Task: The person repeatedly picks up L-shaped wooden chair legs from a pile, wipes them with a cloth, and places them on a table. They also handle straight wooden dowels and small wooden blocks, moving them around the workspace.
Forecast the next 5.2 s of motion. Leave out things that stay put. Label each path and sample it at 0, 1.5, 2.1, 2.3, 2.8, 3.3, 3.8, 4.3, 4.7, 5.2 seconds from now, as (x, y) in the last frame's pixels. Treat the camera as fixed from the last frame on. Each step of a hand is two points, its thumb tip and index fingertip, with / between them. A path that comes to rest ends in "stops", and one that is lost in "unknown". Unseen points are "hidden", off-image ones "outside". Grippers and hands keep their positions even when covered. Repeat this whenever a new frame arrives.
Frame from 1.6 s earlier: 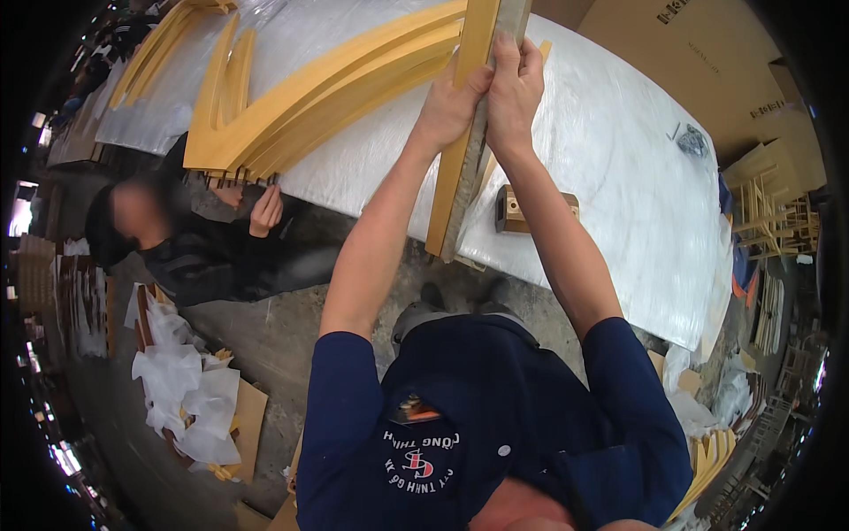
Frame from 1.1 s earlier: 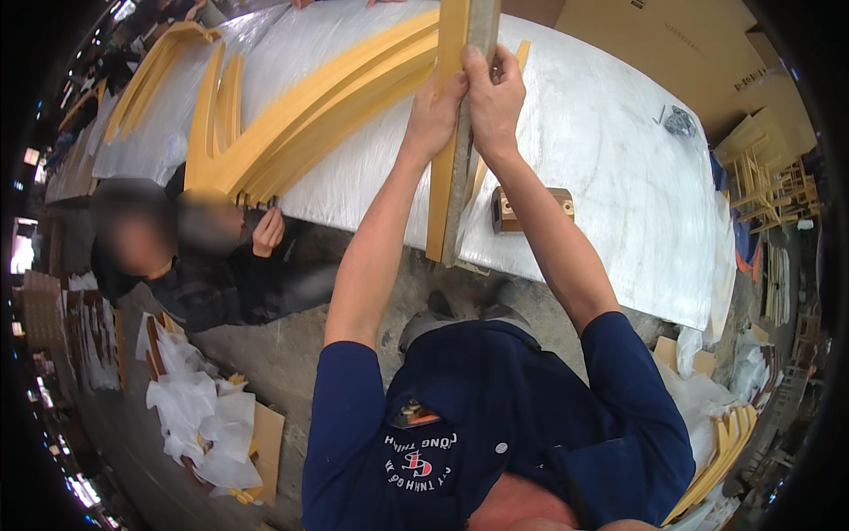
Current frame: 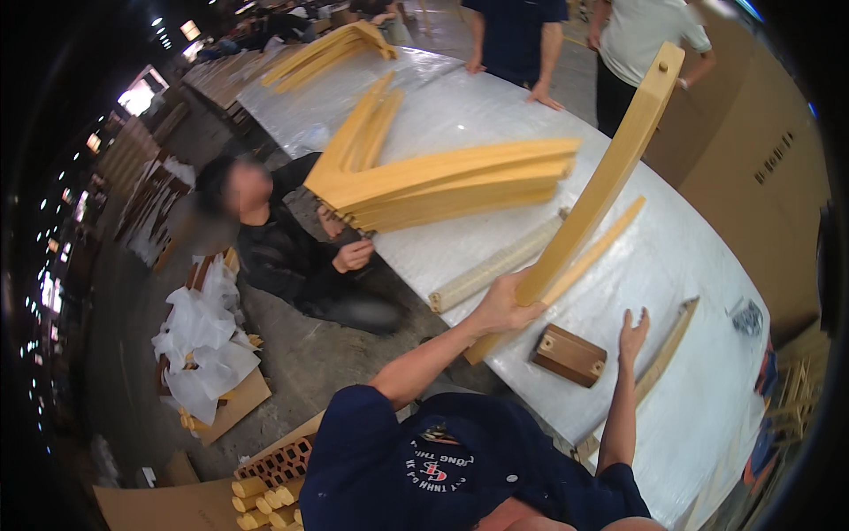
yellow L-shaped wooden chair leg: (564, 250) (404, 194) (407, 162) stops
left hand: (541, 308)/(549, 267) (319, 149)/(314, 145) (418, 359)/(418, 346) (342, 400)/(342, 380) outside outside outside/(149, 529) outside/(149, 527) (155, 530)/(147, 519) outside/(155, 529)
right hand: (628, 312)/(647, 308) (471, 205)/(466, 220) (473, 339)/(471, 346) (455, 375)/(457, 384) (378, 421)/(388, 418) (388, 441)/(397, 436) (396, 443)/(406, 439) (397, 446)/(407, 440) (397, 438)/(408, 436) (418, 443)/(428, 441)

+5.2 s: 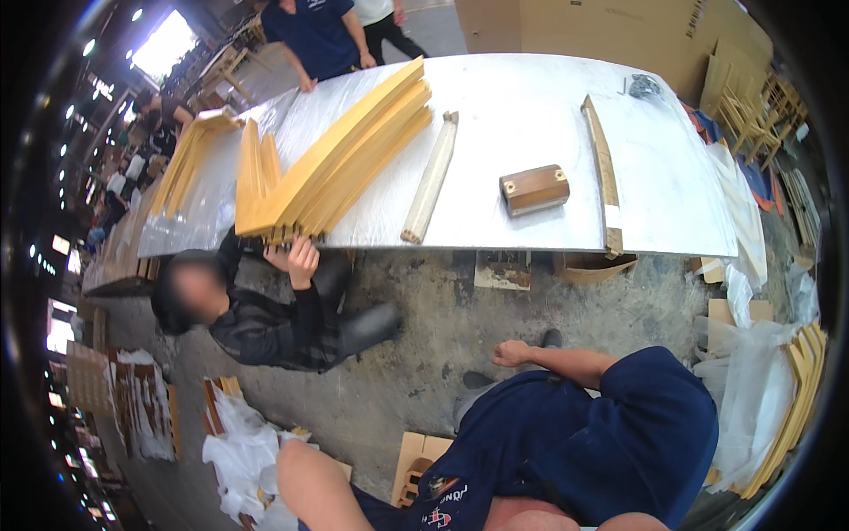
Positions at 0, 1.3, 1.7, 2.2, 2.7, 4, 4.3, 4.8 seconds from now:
curved tan wooden strip: (605, 173) (605, 173) (605, 173) (605, 173) (605, 173) (605, 173) (602, 158) (592, 159)
left hand: outside (639, 229)/(647, 225) (691, 286)/(699, 284) (742, 365)/(749, 361) (752, 312)/(754, 310) (663, 220)/(654, 215) (615, 205)/(601, 199) (605, 201)/(587, 200)
right hand: (493, 363)/(500, 357) (788, 236)/(788, 227) unknown

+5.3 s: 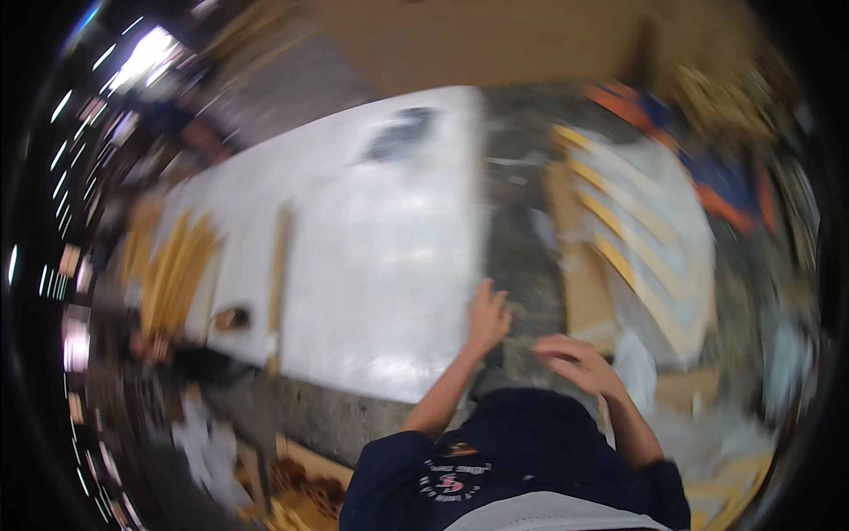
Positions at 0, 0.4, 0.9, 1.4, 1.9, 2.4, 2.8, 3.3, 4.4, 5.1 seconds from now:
translucent white foam sheet: (650, 232) (650, 232) (650, 232) (653, 239) (664, 277) (650, 415) (644, 407) (628, 391) (664, 368) hidden
yellow L-shaped wooden chair leg: (651, 307) (651, 307) (651, 307) (651, 307) (651, 307) (651, 307) (651, 307) (651, 307) (663, 331) (397, 239)
left hand: (506, 311)/(502, 292) (589, 338)/(586, 327) (621, 224)/(626, 204) (651, 221)/(652, 215) (652, 315)/(652, 318) (647, 312)/(649, 313) (663, 319)/(666, 317) (633, 322)/(630, 319) (663, 301)/(659, 298) (392, 360)/(330, 226)
right hand: (551, 364)/(537, 351) (635, 361)/(635, 351) (595, 376)/(606, 377) (588, 365)/(601, 369) (608, 364)/(613, 371) (653, 462)/(654, 470) (624, 376)/(625, 370) (609, 365)/(608, 366) (690, 385)/(684, 396) (544, 319)/(526, 328)

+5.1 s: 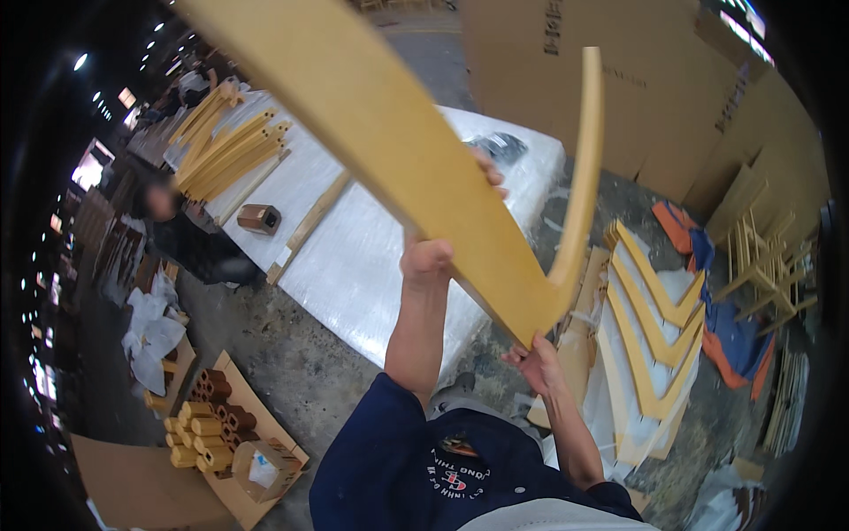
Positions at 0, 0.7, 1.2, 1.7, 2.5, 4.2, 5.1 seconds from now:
yellow L-shaped wooden chair leg: (458, 212) (420, 309) (425, 282) (440, 268) (444, 252) stops
yellow L-shaped wooden chair leg: (637, 365) (637, 365) (637, 365) (637, 365) (637, 365) (632, 372) (725, 391)
left hand: (464, 239)/(463, 141) (484, 303)/(488, 246) (487, 262)/(486, 230) (438, 286)/(429, 262) (305, 246)/(294, 239) (481, 425)/(471, 421) (631, 376)/(626, 365)
right hand: (541, 334)/(523, 336) (502, 277)/(488, 270) (523, 319)/(513, 315) (563, 377)/(553, 375) (563, 411)/(565, 412) (621, 375)/(634, 364) (753, 403)/(753, 353)

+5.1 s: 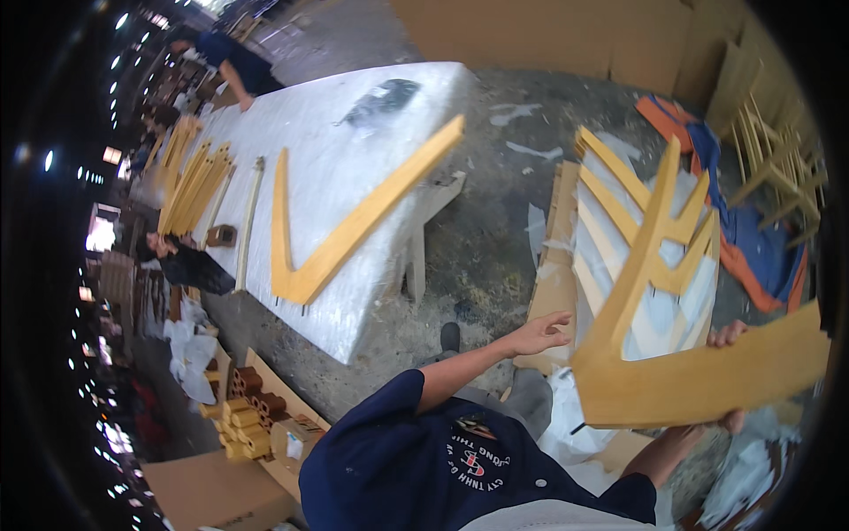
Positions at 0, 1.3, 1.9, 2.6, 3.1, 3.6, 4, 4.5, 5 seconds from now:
yellow L-shaped wooden chair leg: (342, 239) (342, 239) (342, 239) (328, 267) (345, 250) (390, 213) hidden hidden hidden
yellow L-shaped wooden chair leg: (690, 385) (340, 255) (337, 250) (331, 247) (342, 235) (354, 214) stops
yellow L-shaped wooden chair leg: (630, 236) (630, 236) (630, 236) (630, 236) (630, 236) (630, 236) (644, 252) (651, 257) (666, 265)
left hand: (565, 334)/(569, 316) (277, 267)/(275, 267) (288, 286)/(274, 267) (327, 283)/(315, 243) (332, 269)/(319, 236) (520, 288)/(533, 271) (610, 231)/(628, 221) (617, 228)/(635, 220) (643, 247)/(660, 228)
right hand: (725, 429)/(748, 325) (369, 220)/(387, 234) (372, 213)/(388, 233) (393, 260)/(401, 265) (573, 357)/(571, 362) (558, 401)/(558, 406) (500, 368)/(522, 377) (505, 360)/(525, 372) (623, 287)/(662, 276)

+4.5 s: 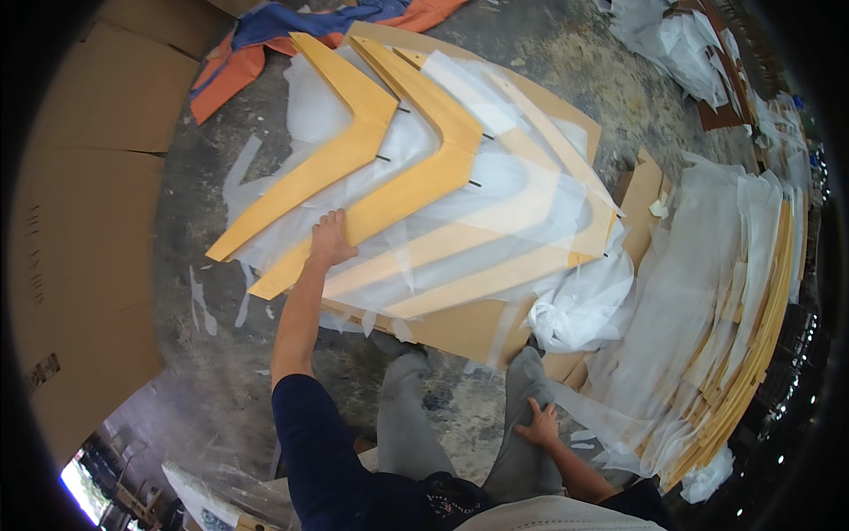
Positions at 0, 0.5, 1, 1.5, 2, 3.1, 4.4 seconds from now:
yellow L-shaped wooden chair leg: (405, 194) (482, 418) hidden outside outside outside hidden
left hand: (353, 250)/(342, 214) (441, 475)/(393, 415) unknown
right hand: (517, 431)/(533, 400) (495, 452)/(508, 419) unknown

